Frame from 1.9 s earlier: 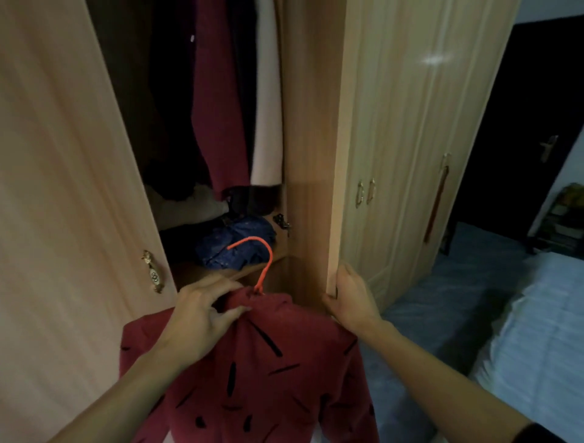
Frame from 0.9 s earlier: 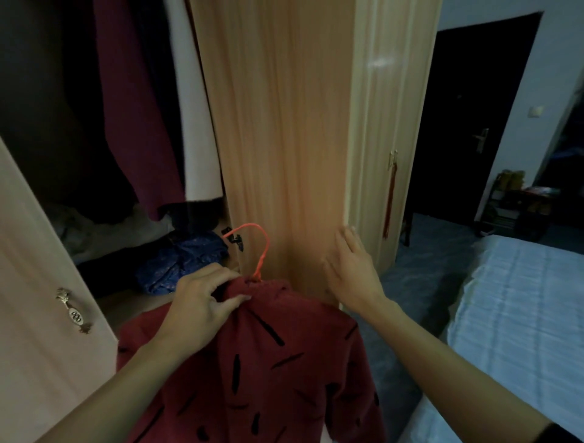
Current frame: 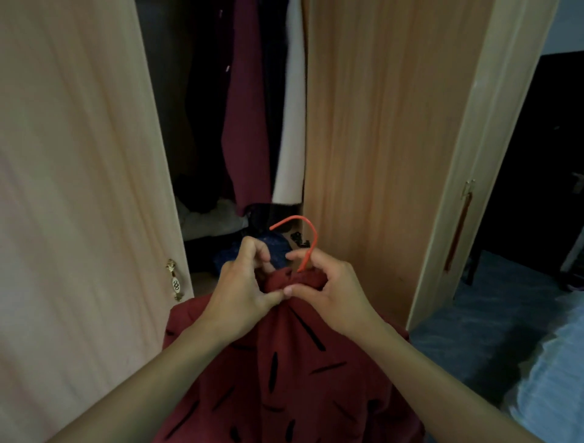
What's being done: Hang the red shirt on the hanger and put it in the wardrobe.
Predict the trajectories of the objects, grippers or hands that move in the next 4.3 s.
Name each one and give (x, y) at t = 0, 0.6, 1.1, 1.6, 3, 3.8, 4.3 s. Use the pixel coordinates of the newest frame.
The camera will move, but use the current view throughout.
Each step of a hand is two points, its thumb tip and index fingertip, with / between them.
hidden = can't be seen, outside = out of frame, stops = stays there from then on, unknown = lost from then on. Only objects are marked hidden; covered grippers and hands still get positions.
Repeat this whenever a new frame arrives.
red shirt with black dashes: (287, 375) (289, 367) (286, 344) (248, 316) (276, 377) outside outside
orange hanger: (305, 261) (298, 268) (293, 254) (271, 247) (272, 274) (182, 354) outside
wooden wardrobe door: (87, 210) (87, 210) (87, 210) (64, 195) (38, 222) outside outside
left hand: (295, 292)/(269, 261) (290, 299)/(267, 276) (290, 285)/(268, 263) (200, 257)/(194, 250) (176, 301)/(179, 277) outside unknown
right hand: (284, 289)/(288, 259) (280, 289)/(281, 276) (280, 274)/(281, 262) (261, 266)/(260, 257) (265, 299)/(264, 288) (165, 403)/(165, 396) outside

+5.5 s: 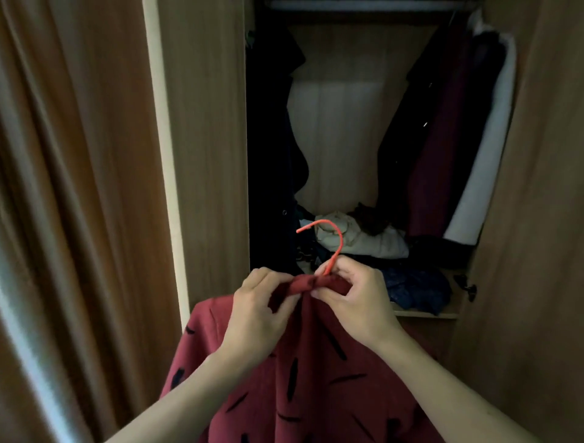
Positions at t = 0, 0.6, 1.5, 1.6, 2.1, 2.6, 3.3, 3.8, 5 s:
red shirt with black dashes: (301, 375) (344, 341) (360, 366) (351, 368) (318, 365) (336, 359) (375, 324) (360, 262) (318, 155)
orange hanger: (330, 266) (349, 232) (351, 241) (345, 241) (310, 261) (327, 239) (385, 222) (376, 167) (342, 87)
left hand: (299, 294)/(295, 280) (322, 252)/(323, 247) (378, 265)/(363, 256) (362, 269)/(359, 259) (311, 294)/(328, 271) (318, 264)/(325, 244) (345, 251)/(369, 233) (347, 184)/(350, 179) (325, 96)/(321, 93)
right hand: (311, 291)/(315, 281) (366, 263)/(368, 271) (359, 277)/(352, 273) (350, 278)/(341, 269) (361, 278)/(351, 251) (356, 261)/(357, 257) (409, 240)/(408, 239) (392, 187)/(393, 184) (350, 105)/(350, 102)

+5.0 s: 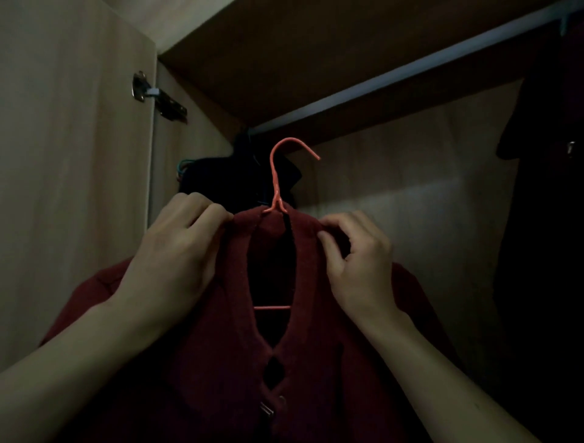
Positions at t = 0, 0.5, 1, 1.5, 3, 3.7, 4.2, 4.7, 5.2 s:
red shirt with black dashes: (269, 352) (272, 251) (271, 208) (269, 175) (184, 344) stops
orange hanger: (277, 201) (268, 157) (260, 147) (263, 126) (273, 143) stops
left hand: (220, 227)/(223, 222) (232, 173)/(237, 169) (234, 164)/(238, 158) (255, 131)/(258, 125) (263, 274)/(252, 244) (271, 319)/(259, 281) (253, 392)/(249, 337) (249, 442)/(245, 367) outside
right hand: (323, 231)/(318, 226) (302, 181)/(298, 177) (288, 165)/(285, 163) (283, 142)/(282, 137) (279, 267)/(282, 245) (292, 307)/(304, 283) (289, 362)/(316, 323) (308, 437)/(340, 366) outside

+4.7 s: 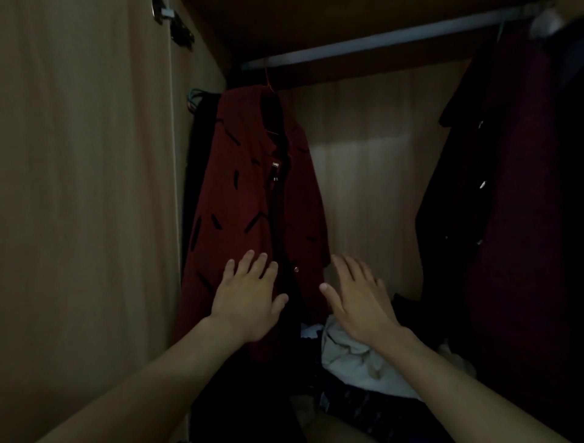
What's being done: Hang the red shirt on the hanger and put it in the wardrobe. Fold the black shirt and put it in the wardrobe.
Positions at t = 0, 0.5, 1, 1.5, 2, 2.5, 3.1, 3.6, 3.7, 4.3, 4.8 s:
left hand: (286, 290)/(275, 256) (302, 338)/(286, 295) outside/(357, 421) unknown
right hand: (325, 282)/(334, 255) (358, 342)/(370, 298) outside unknown

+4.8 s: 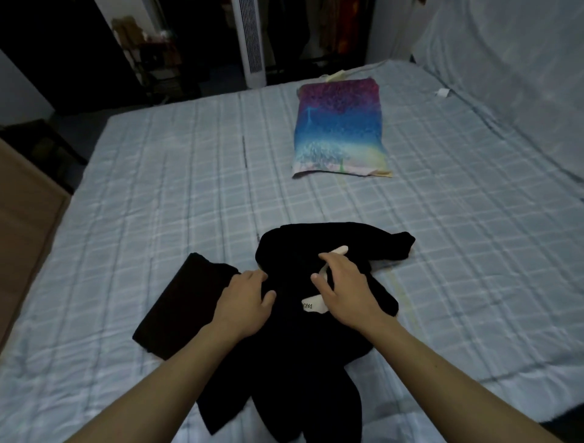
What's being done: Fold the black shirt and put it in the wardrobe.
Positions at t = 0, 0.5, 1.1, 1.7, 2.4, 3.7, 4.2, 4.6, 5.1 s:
black shirt with white print: (306, 324) (306, 324) (306, 331) (295, 334) (265, 300) (259, 266) (260, 293) (259, 294) (292, 259)
left hand: (274, 288)/(266, 273) (282, 297)/(281, 277) (277, 315)/(284, 295) (281, 273)/(281, 265) (197, 127)/(214, 123) (111, 137)/(128, 125) (238, 161)/(249, 149) (217, 118)/(233, 111) (215, 155)/(220, 127)
right hand: (314, 273)/(321, 254) (295, 311)/(303, 292) (293, 324)/(296, 313) (297, 268)/(295, 263) (281, 146)/(286, 151) (296, 115)/(267, 106) (270, 165)/(258, 157) (284, 273)/(283, 254) (313, 92)/(315, 111)

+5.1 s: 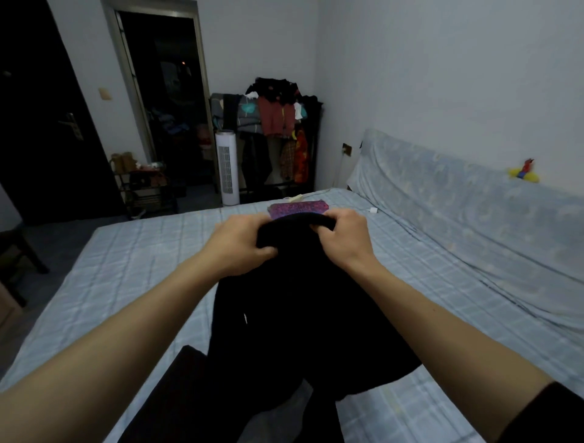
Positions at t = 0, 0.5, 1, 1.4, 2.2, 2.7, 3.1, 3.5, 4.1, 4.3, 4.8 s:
black shirt with white print: (297, 315) (313, 334) (281, 320) (258, 326) (282, 332) (297, 343) (279, 322) (266, 313) (283, 270) (280, 260) (267, 255)
left hand: (271, 247)/(272, 234) (304, 222)/(308, 225) (274, 192)/(284, 193) (248, 187)/(256, 185) (234, 241)/(247, 241) (289, 261)/(283, 260) (271, 201)/(282, 203) (253, 184)/(263, 185) (207, 155)/(208, 154) (220, 164)/(213, 157) (236, 118)/(223, 108)
right hand: (314, 221)/(315, 228) (307, 239)/(311, 248) (300, 285)/(292, 265) (250, 274)/(256, 261) (307, 260)/(308, 242) (309, 247)/(312, 236) (300, 274)/(305, 260) (293, 317)/(295, 313) (361, 169)/(371, 174) (357, 150)/(366, 161) (356, 181)/(346, 175)

